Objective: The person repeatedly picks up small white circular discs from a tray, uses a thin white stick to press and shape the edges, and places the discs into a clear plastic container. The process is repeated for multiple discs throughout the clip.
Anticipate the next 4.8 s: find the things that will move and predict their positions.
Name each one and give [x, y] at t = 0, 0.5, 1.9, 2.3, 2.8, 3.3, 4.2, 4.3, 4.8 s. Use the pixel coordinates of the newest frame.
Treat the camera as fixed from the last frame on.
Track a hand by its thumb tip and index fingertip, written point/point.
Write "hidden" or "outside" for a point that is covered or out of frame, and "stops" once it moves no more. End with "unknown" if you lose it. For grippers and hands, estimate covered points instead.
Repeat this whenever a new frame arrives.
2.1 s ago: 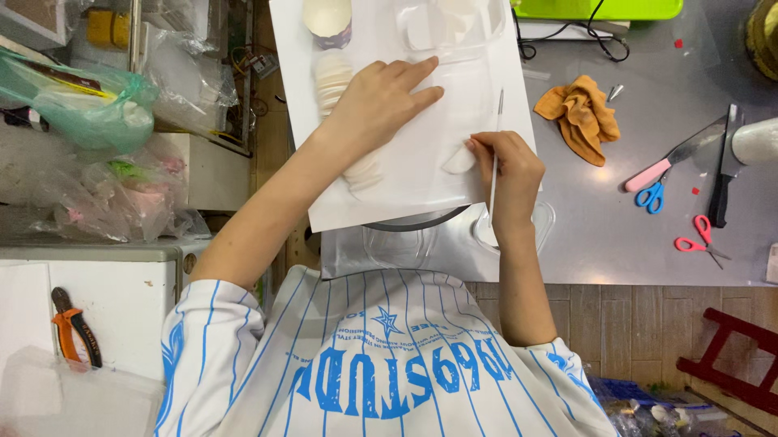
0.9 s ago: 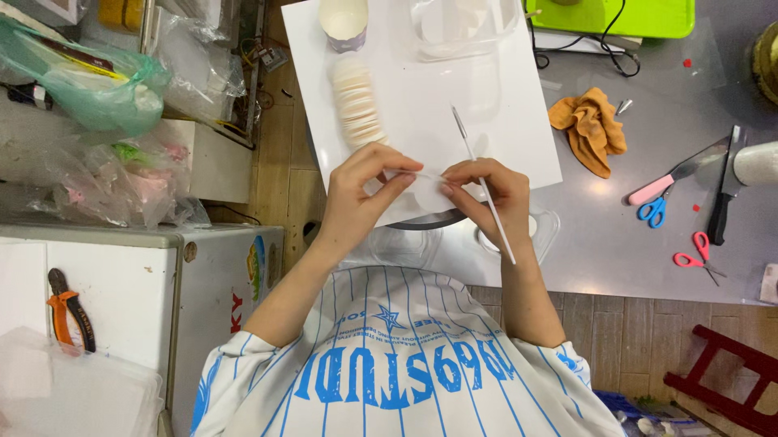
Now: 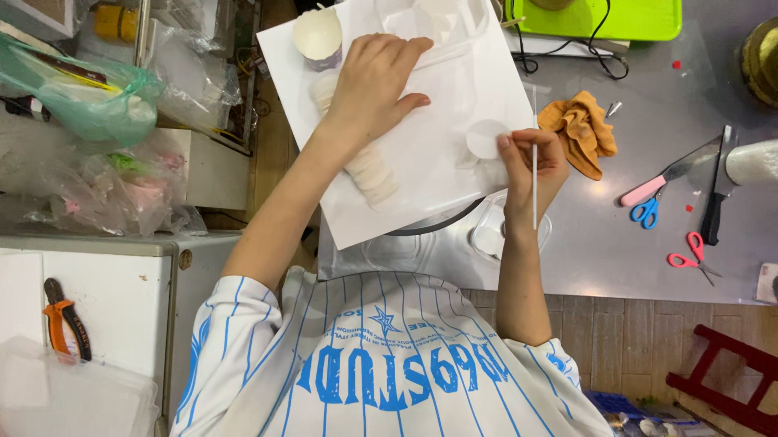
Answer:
thin white brush: [535, 160] [534, 195] [493, 203] [505, 205] [487, 203] [489, 207] [493, 213] [491, 214] [491, 208]
clear plastic container: [433, 24] [439, 112] stops
white square board: [399, 107] [419, 90] stops
thin white disc: [487, 138] [493, 173] [437, 180] [442, 184] [438, 187] [441, 199] [436, 206] [436, 209] [448, 214]
left hand: [432, 104]/[429, 42] [452, 219]/[466, 161] [433, 179]/[424, 162] [437, 186]/[423, 172] [431, 175]/[435, 149] [424, 195]/[440, 168] [414, 203]/[429, 173] [411, 204]/[426, 181] [429, 238]/[430, 215]
right hand: [504, 136]/[515, 138] [508, 172]/[521, 175] [455, 191]/[475, 189] [466, 186]/[483, 182] [452, 197]/[464, 185] [466, 198]/[461, 190] [461, 202]/[458, 194] [463, 206]/[459, 199] [465, 218]/[462, 198]

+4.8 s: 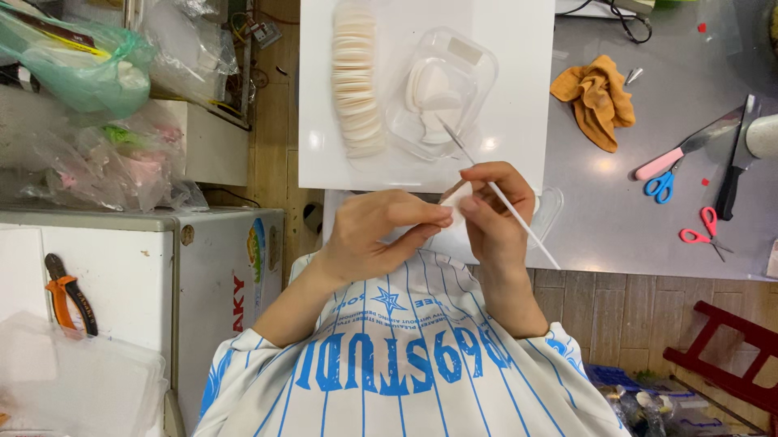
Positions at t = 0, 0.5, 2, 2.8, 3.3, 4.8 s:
thin white brush: [498, 193] [488, 202] [495, 206] [443, 258] outside [300, 219]
thin white disc: [455, 200] [443, 212] [438, 222] [397, 231] [299, 225] [236, 212]
left hand: [435, 225]/[437, 201] [430, 215]/[418, 191] [433, 245]/[404, 199] [382, 256]/[383, 212] [285, 252]/[287, 219] [203, 221]/[235, 196]
right hand: [471, 204]/[469, 183] [452, 197]/[454, 194] [474, 260]/[455, 193] [406, 251]/[402, 246] outside [224, 220]/[262, 196]

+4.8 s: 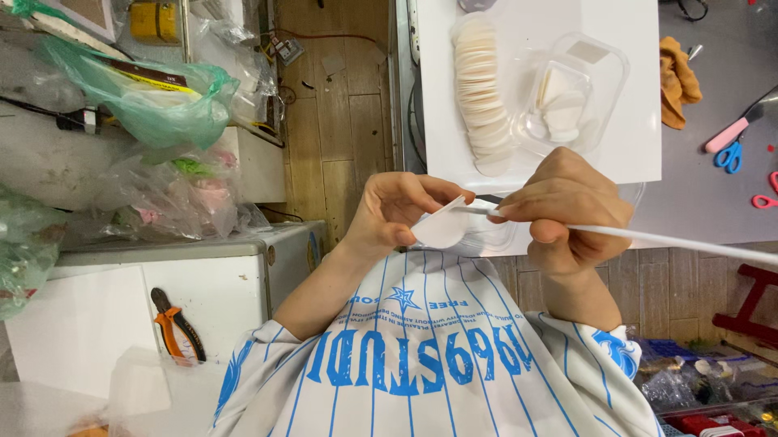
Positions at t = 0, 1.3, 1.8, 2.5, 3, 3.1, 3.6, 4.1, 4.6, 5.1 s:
thin white brush: [608, 231] [635, 167] [642, 179] [606, 236] [617, 273] [605, 265] [581, 240] [565, 244] [541, 240] [547, 236]
thin white disc: [440, 226] [422, 197] [442, 217] [559, 263] [515, 232] [515, 235] [516, 232] [511, 227] [496, 221] [489, 239]
thin white disc: hidden hidden [621, 151] [572, 215] [557, 247] [537, 243] [524, 233] [516, 228] [499, 222] [490, 241]
left hand: [413, 238]/[430, 210] [406, 214]/[411, 188] [427, 235]/[429, 208] [534, 285]/[542, 247] [495, 255]/[505, 216] [496, 260]/[505, 219] [497, 264]/[502, 222] [495, 262]/[502, 220] [478, 224]/[485, 212] [485, 240]/[485, 226]
right hand: [530, 239]/[509, 209] [600, 159]/[635, 130] [618, 165]/[633, 149] [569, 216]/[591, 204] [569, 249]/[580, 247] [545, 251]/[555, 251] [531, 242]/[533, 245] [521, 236]/[528, 246] [502, 229]/[512, 227] [497, 241]/[512, 235]

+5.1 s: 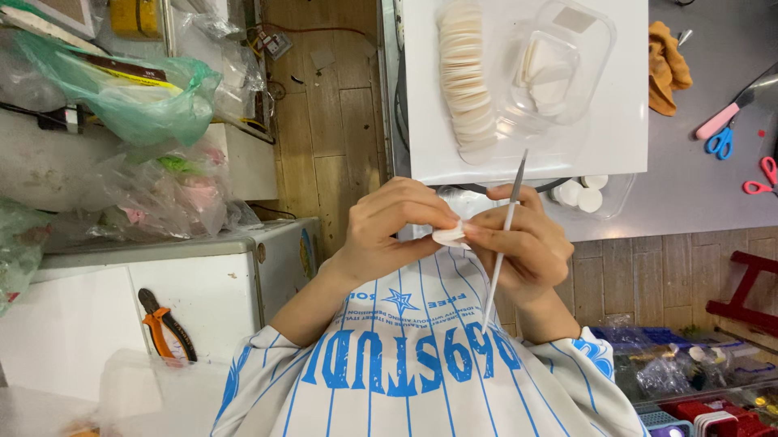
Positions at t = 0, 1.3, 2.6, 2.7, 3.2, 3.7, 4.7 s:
thin white brush: [506, 231] [502, 199] [482, 216] [490, 212] outside [584, 82] [512, 252]
thin white disc: [450, 235] [460, 201] [437, 202] [431, 206] [399, 196] [386, 175] [403, 196]
thin white disc: [451, 237] [461, 202] [438, 203] [433, 206] [400, 196] [388, 176] [405, 197]
left hand: [447, 236]/[445, 222] [447, 202]/[446, 179] [427, 204]/[428, 186] [420, 204]/[420, 187] [390, 191]/[388, 182] [373, 171]/[376, 163] [389, 184]/[392, 174]
right hand: [459, 237]/[472, 231] [440, 233]/[483, 170] [447, 217]/[449, 188] [442, 209]/[437, 188] outside [538, 76]/[519, 64] [499, 247]/[481, 235]

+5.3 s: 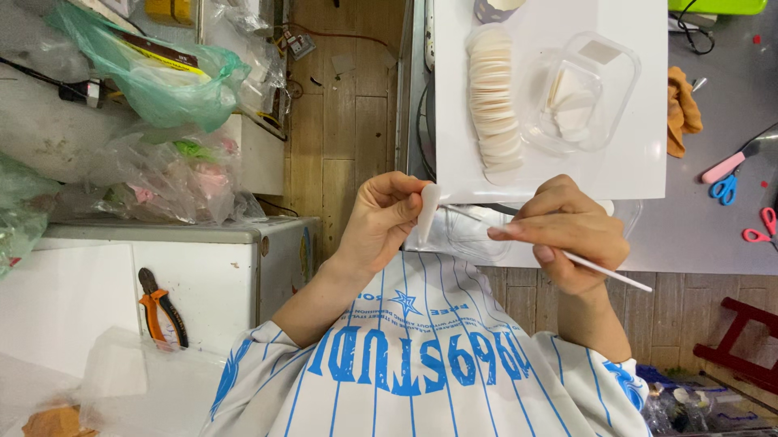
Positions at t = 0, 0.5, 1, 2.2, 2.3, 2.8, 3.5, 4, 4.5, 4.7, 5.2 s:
thin white brush: [547, 248] [533, 238] [631, 267] [618, 250] [618, 248] [618, 244] [635, 242] [636, 240] [635, 247] [638, 252] [640, 275]
thin white disc: [428, 211] [484, 253] [597, 256] [581, 237] [581, 236] [580, 232] [585, 223] [580, 217] [579, 227] [573, 245] [569, 261]
thin white disc: [429, 212] [485, 254] [598, 257] [582, 238] [582, 237] [581, 233] hidden hidden hidden hidden hidden
thin white disc: hidden hidden hidden hidden hidden hidden [580, 216] [575, 211] [574, 225] [569, 244] [568, 259]
left hand: [414, 198]/[419, 187] [476, 238]/[488, 231] [584, 132]/[599, 125] [583, 121]/[590, 101] [589, 118]/[588, 104] [609, 105]/[595, 99] [590, 209]/[577, 209] [569, 215]/[558, 219] [566, 248]/[553, 230] [568, 231]/[555, 212] [553, 254]/[542, 232]
right hand: [529, 247]/[510, 226] [503, 252]/[501, 229] [615, 262]/[612, 256] [600, 243]/[600, 237] [600, 243]/[600, 237] [599, 236]/[601, 230] [578, 229]/[601, 225] [577, 216]/[603, 214] [575, 224]/[603, 230] [570, 240]/[600, 246] [555, 285]/[584, 276]

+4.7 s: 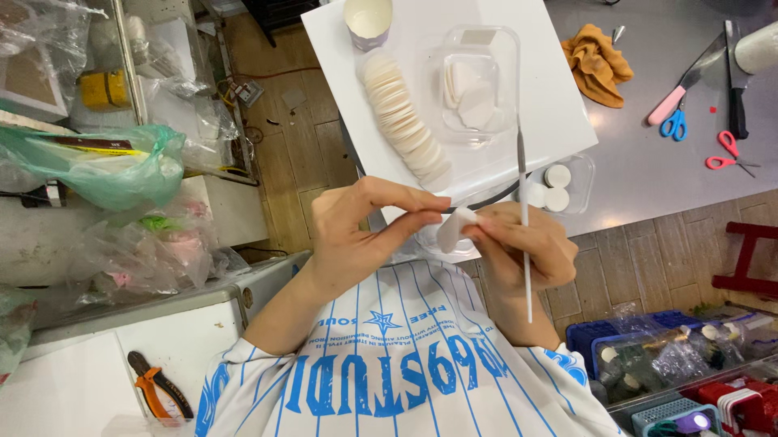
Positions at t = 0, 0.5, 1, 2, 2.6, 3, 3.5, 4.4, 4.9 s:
thin white brush: [525, 218] [521, 242] [498, 220] [492, 193] [478, 202] [507, 213] [460, 204] [483, 206] [475, 219]
thin white disc: [457, 228] [457, 244] [451, 230] [442, 206] [439, 231] [445, 225] [433, 223] [430, 240] [427, 256]
thin white disc: [453, 228] [455, 243] [450, 229] [440, 205] [438, 231] [443, 224] [432, 223] [428, 241] [423, 261]
left hand: [440, 218]/[420, 204] [442, 241]/[424, 224] [440, 235]/[439, 219] [434, 220]/[435, 182] [419, 215]/[429, 203] [429, 227]/[430, 209] [418, 225]/[425, 217] [413, 259]/[424, 253] [416, 274]/[426, 265]
right hand: [465, 222]/[489, 222] [450, 270]/[473, 255] [429, 271]/[455, 227] [454, 204]/[464, 196] [455, 219]/[462, 214] [451, 226]/[474, 223] [448, 240]/[442, 198] [424, 276]/[467, 210] [415, 300]/[459, 233]

